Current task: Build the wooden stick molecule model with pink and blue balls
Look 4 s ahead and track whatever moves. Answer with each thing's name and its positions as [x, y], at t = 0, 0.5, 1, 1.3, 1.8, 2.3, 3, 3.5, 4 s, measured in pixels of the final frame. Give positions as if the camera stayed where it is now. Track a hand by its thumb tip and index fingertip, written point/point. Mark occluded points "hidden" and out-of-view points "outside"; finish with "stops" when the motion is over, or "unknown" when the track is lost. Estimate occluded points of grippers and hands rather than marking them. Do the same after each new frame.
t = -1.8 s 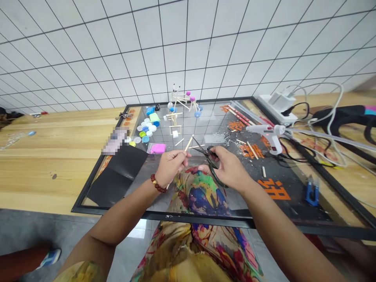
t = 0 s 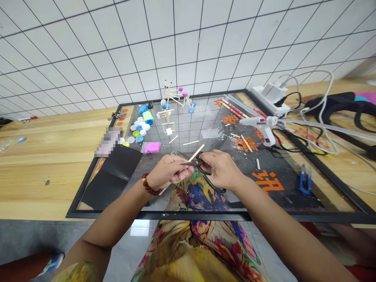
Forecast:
black scissors: [200, 166] [198, 162] [200, 164] [199, 161] [200, 161] [201, 160] [200, 161] [202, 161] [198, 158]
long wooden stick: [183, 168] [181, 160] [180, 165] [179, 159] [179, 156] [179, 156] [176, 154] [176, 157] [177, 157]
left hand: [191, 165]/[192, 171] [185, 159]/[187, 164] [188, 158]/[185, 167] [185, 155]/[183, 164] [185, 153]/[182, 158] [185, 154]/[183, 157] [183, 151]/[180, 157] [182, 150]/[182, 156] [186, 153]/[183, 152]
right hand: [200, 170]/[205, 170] [201, 166]/[202, 165] [200, 166]/[206, 168] [201, 163]/[204, 166] [201, 163]/[206, 167] [199, 164]/[208, 169] [199, 164]/[206, 167] [201, 162]/[208, 167] [198, 163]/[205, 162]

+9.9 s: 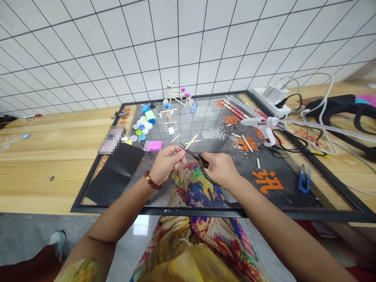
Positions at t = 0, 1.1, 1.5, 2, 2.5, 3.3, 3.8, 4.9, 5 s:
long wooden stick: [180, 157] [177, 154] [176, 152] [175, 150] [178, 157] [176, 152] stops
left hand: [188, 152]/[185, 155] [183, 150]/[182, 155] [181, 150]/[180, 151] [181, 147]/[179, 151] [185, 154]/[181, 160] [184, 151]/[179, 154] [182, 149]/[179, 153] stops

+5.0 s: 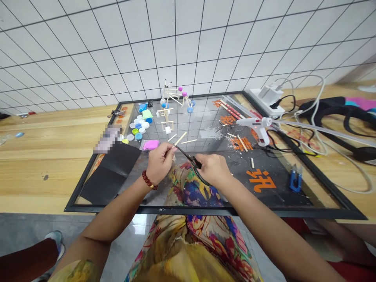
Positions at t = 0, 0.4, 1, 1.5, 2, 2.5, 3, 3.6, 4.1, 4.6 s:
right hand: [194, 165]/[197, 166] [192, 165]/[197, 166] [192, 165]/[197, 166] [191, 164]/[197, 167] [192, 165]/[196, 165] [193, 161]/[194, 162] [193, 163]/[195, 163] [189, 162]/[198, 160] [184, 163]/[196, 163] [189, 162]/[198, 167]

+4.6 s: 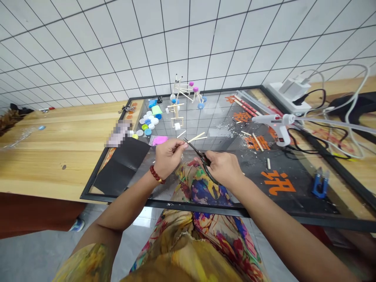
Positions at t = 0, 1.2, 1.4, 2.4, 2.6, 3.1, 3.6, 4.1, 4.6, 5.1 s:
black scissors: [203, 158] [205, 161] [205, 160] [206, 161] [206, 161] [204, 159] [226, 150] [269, 162] [271, 167] [271, 167]
long wooden stick: [181, 146] [178, 150] [179, 149] [178, 149] [179, 151] [178, 148] [176, 143] [182, 156] [177, 154] [177, 154]
left hand: [189, 145]/[185, 148] [188, 144]/[185, 150] [190, 145]/[185, 148] [188, 144]/[183, 149] [185, 144]/[182, 150] [185, 143]/[183, 148] [185, 139]/[186, 144] [193, 155]/[196, 155] [188, 151]/[191, 151] [189, 153]/[192, 152]
right hand: [199, 159]/[208, 164] [200, 162]/[209, 166] [200, 161]/[209, 166] [203, 164]/[211, 166] [205, 164]/[210, 166] [207, 163]/[209, 164] [220, 152]/[235, 153] [260, 168]/[283, 173] [202, 151]/[200, 137] [200, 150]/[196, 146]

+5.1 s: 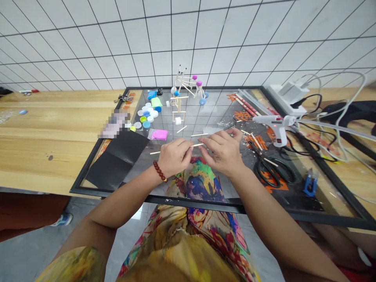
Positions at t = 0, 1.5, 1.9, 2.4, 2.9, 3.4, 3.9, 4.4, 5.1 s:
long wooden stick: [179, 149] [176, 147] [176, 147] [175, 152] [182, 159] stops
short wooden stick piece: hidden [195, 141] [196, 140] [201, 137] [181, 141] [184, 140] [187, 140] [193, 141] [187, 145]
blue thread snips: [310, 183] [310, 183] [310, 183] [310, 183] [310, 183] [310, 183] [324, 183] [281, 164] [219, 137]
left hand: [192, 148]/[194, 148] [190, 138]/[192, 139] [190, 141]/[192, 144] [189, 138]/[188, 138] [184, 129]/[184, 134] [182, 130]/[180, 143] [192, 139]/[192, 138] [198, 143]/[196, 141] [194, 139]/[194, 141]
right hand: [202, 146]/[198, 141] [196, 144]/[200, 152] [204, 141]/[200, 140] [201, 141]/[197, 145] [210, 141]/[209, 142] [291, 174]/[312, 185] [295, 175]/[325, 184] unknown

